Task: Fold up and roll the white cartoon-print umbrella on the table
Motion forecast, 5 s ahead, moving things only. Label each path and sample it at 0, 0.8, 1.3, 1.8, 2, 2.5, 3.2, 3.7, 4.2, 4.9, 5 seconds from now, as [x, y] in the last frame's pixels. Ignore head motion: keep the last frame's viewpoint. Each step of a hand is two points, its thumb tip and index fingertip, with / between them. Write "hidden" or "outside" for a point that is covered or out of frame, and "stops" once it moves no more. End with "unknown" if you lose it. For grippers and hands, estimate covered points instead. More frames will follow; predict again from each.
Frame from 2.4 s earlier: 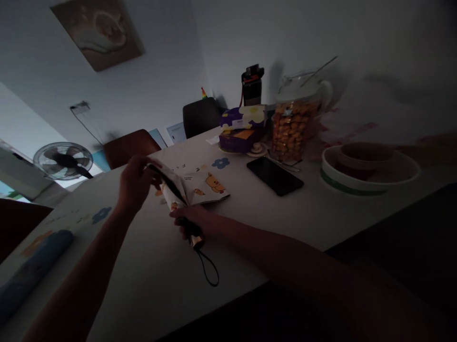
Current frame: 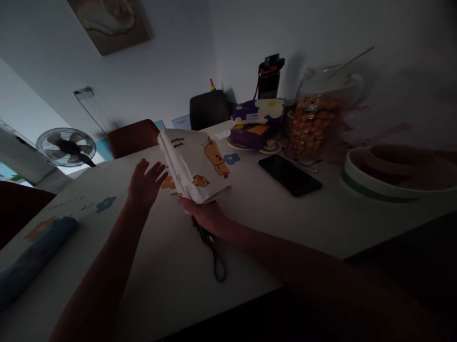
white cartoon-print umbrella: [191, 181] [191, 193] [192, 193] [190, 192] [190, 191] [187, 192] [189, 191] [182, 194] [181, 198] [190, 197] [191, 197]
left hand: [145, 159]/[153, 160] [225, 182]/[225, 185] [160, 170]/[160, 161] [133, 199]/[132, 196] [135, 202]/[133, 200] [135, 208]/[143, 202] [176, 168]/[183, 173] [170, 174]/[177, 172] [150, 168]/[160, 170] [169, 171]/[168, 165] [189, 171]/[191, 164]

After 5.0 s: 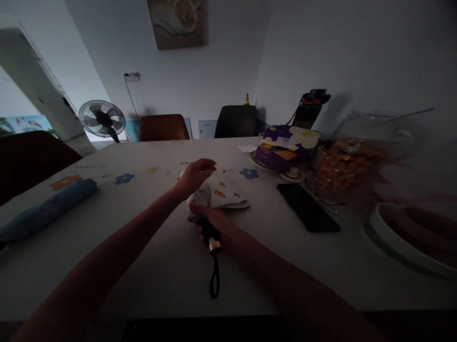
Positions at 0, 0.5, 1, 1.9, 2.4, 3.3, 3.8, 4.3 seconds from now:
white cartoon-print umbrella: [208, 198] [206, 196] [204, 198] [200, 195] [205, 191] [201, 190] [209, 198] [208, 198]
left hand: [213, 173]/[216, 167] [232, 182]/[236, 183] [162, 182]/[167, 176] [146, 199]/[157, 193] [199, 177]/[198, 180] [176, 157]/[191, 162] [217, 167]/[223, 160] [236, 181]/[239, 183]
right hand: [192, 204]/[192, 215] [191, 211]/[193, 216] [189, 211]/[190, 214] [196, 207]/[201, 216] [193, 216]/[197, 224] [186, 211]/[189, 222] [193, 206]/[195, 216] [192, 208]/[194, 216]

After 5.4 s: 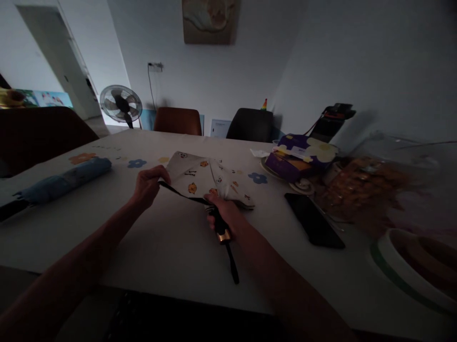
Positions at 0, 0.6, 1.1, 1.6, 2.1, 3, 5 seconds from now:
white cartoon-print umbrella: [208, 187] [202, 188] [197, 190] [216, 183] [216, 184] [210, 190] [214, 196]
left hand: [159, 183]/[168, 185] [179, 155]/[175, 156] [173, 156]/[173, 168] [199, 168]/[199, 166] [212, 161]/[217, 166] [173, 160]/[173, 161] [246, 202]/[248, 205]
right hand: [205, 195]/[208, 205] [199, 205]/[205, 212] [196, 208]/[204, 215] [206, 201]/[210, 209] [201, 203]/[203, 214] [200, 202]/[203, 212] unknown

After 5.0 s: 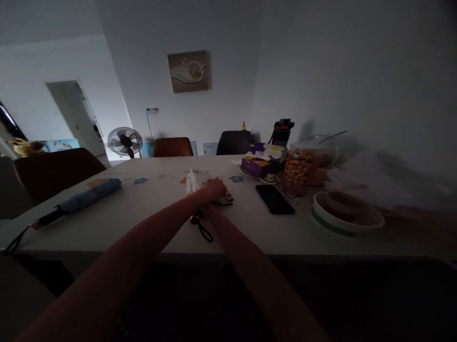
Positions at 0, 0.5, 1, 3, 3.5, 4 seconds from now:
white cartoon-print umbrella: [200, 192] [195, 186] [200, 187] [194, 178] [205, 191] [200, 189]
left hand: [224, 193]/[225, 195] [166, 184]/[167, 179] [170, 189]/[168, 194] [180, 151]/[189, 155] [207, 175]/[207, 170] [221, 195]/[219, 191]

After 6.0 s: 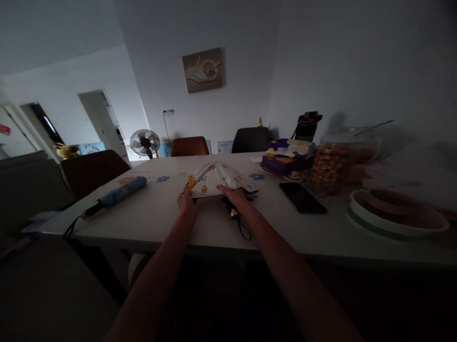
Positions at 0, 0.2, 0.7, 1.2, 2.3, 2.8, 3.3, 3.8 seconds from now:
white cartoon-print umbrella: [219, 183] [220, 183] [221, 181] [213, 184] [217, 188] stops
left hand: [190, 188]/[186, 186] [188, 189]/[184, 182] [216, 174]/[210, 169] [208, 173]/[213, 171] [207, 177]/[188, 171] [243, 186]/[249, 181] [245, 180]/[249, 182] [197, 166]/[199, 163]
right hand: [218, 186]/[221, 193] [218, 187]/[221, 190] [217, 185]/[217, 192] [213, 189]/[213, 203] [210, 193]/[214, 199] [215, 194]/[211, 203] [212, 196]/[213, 204] [209, 198]/[212, 202]

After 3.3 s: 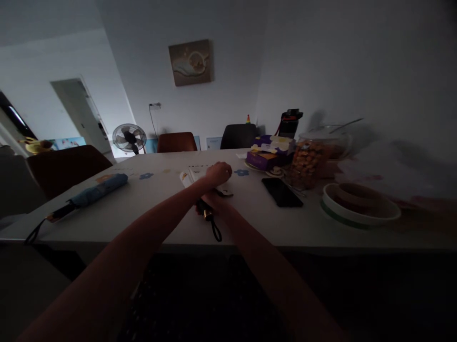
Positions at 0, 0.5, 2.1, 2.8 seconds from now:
white cartoon-print umbrella: [198, 188] [196, 185] [192, 186] [197, 174]
left hand: [227, 175]/[231, 178] [177, 162]/[179, 158] [169, 198]/[163, 195] [180, 155]/[173, 150]

